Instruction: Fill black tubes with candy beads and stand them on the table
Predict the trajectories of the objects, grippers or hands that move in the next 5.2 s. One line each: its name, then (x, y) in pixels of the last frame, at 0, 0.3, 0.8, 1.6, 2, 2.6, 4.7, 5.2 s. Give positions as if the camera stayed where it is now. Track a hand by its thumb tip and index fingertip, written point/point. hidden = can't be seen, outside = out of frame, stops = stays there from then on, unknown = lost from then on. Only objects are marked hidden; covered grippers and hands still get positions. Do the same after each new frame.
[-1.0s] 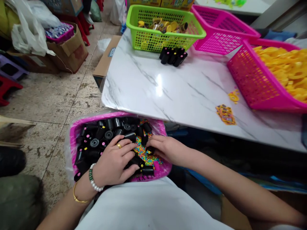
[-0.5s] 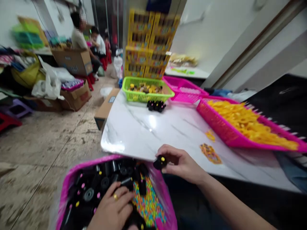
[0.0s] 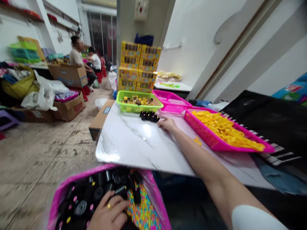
black tube with colored tip: (137, 196) (137, 196) (136, 208) (144, 200) (144, 198) (145, 194) (154, 120) (154, 120)
black tube with pink tip: hidden hidden hidden (136, 176) (136, 176) (136, 176) (136, 176) (136, 187)
left hand: (127, 221)/(126, 218) outside/(127, 221) outside/(127, 223) outside/(127, 223) outside/(128, 222) outside/(128, 222) (129, 219)/(128, 211) unknown
right hand: (159, 122)/(161, 118) (147, 168)/(146, 166) (141, 212)/(132, 203) (146, 200)/(141, 194) (149, 198)/(139, 197) (148, 196)/(141, 188) (143, 171)/(142, 172) unknown

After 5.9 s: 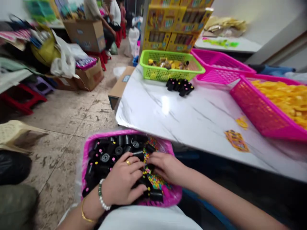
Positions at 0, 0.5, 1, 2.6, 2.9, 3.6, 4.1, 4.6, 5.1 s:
black tube with pink tip: (151, 166) (160, 157) (160, 157) (190, 93) (190, 96) stops
black tube with yellow tip: hidden (151, 159) (151, 159) (151, 159) (151, 159) (150, 163) (152, 171) (166, 142) (183, 97)
left hand: (146, 187)/(144, 177) (145, 182)/(145, 175) (145, 183)/(144, 177) (143, 174)/(141, 173) (144, 180)/(144, 174) (144, 183)/(143, 175) (145, 181)/(144, 175) (144, 180)/(145, 176) (144, 176)/(145, 173)
right hand: (154, 166)/(147, 165) (160, 162)/(155, 151) (165, 157)/(155, 155) (191, 98)/(195, 93) (171, 138)/(171, 135) (153, 165)/(147, 160) (154, 176)/(148, 171) (168, 146)/(165, 137) (182, 100)/(191, 100)

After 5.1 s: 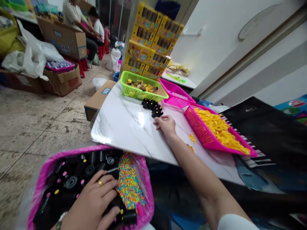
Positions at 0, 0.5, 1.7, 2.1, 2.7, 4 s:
black tube with yellow tip: (130, 217) (129, 211) (139, 149) (148, 113) (150, 110) (150, 110)
black tube with yellow tip: hidden (112, 171) (112, 171) (112, 171) (112, 171) (122, 174)
right hand: (155, 117)/(161, 118) (130, 222)/(129, 210) (141, 153)/(140, 146) (149, 119)/(151, 116) (137, 143)/(134, 138) (126, 176)/(123, 171)

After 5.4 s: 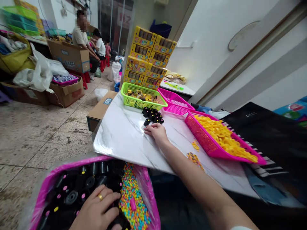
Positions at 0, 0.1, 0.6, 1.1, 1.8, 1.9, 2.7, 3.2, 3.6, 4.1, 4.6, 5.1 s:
black tube with pink tip: hidden hidden hidden (125, 203) (125, 203) (125, 203) (131, 195) (133, 194) (133, 185) (161, 127) stops
left hand: (117, 217)/(117, 214) (117, 217)/(118, 213) (118, 222)/(117, 217) (118, 224)/(118, 217) (119, 225)/(118, 218) (119, 225)/(118, 219) (120, 222)/(119, 215) (119, 222)/(118, 215) (119, 222)/(119, 216) (120, 218)/(118, 214) (119, 223)/(118, 216) (119, 224)/(118, 217)
right hand: (146, 127)/(151, 125) (144, 125)/(147, 123) (134, 184)/(129, 182) (136, 187)/(130, 186) (132, 190)/(131, 189) (131, 188)/(130, 188) (137, 195)/(130, 190) (136, 201)/(131, 189) (134, 192)/(132, 180) (158, 129)/(161, 127) (136, 192)/(130, 188) (128, 195)/(125, 192)

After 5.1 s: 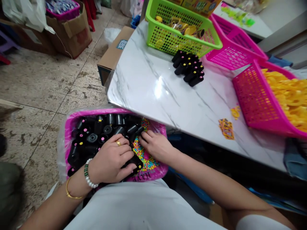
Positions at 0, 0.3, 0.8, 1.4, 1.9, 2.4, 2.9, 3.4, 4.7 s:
black tube with pink tip: (144, 142) (149, 143) (188, 104) (198, 85) stops
black tube with yellow tip: hidden hidden hidden hidden hidden (139, 135) (141, 142) (143, 138) (142, 141)
right hand: (143, 145)/(139, 142) (148, 147)/(142, 140) (185, 108)/(186, 105) (175, 125)/(173, 121) (142, 141)/(145, 138) (140, 145)/(138, 143) (143, 147)/(138, 135) (143, 145)/(137, 140) (143, 151)/(138, 149)

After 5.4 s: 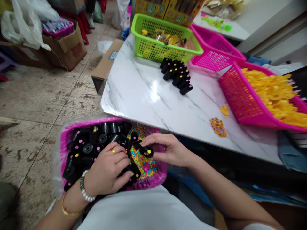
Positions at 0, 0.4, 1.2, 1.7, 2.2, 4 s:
black tube with yellow tip: (147, 151) (194, 100) (189, 91) (186, 88) stops
left hand: (131, 172)/(132, 167) (130, 169)/(132, 166) (131, 165)/(131, 164) (132, 172)/(131, 168) (132, 174)/(131, 169) unknown
right hand: (148, 157)/(143, 148) (190, 101)/(191, 100) (186, 95)/(188, 92) (172, 124)/(169, 119) (136, 147)/(140, 142) unknown

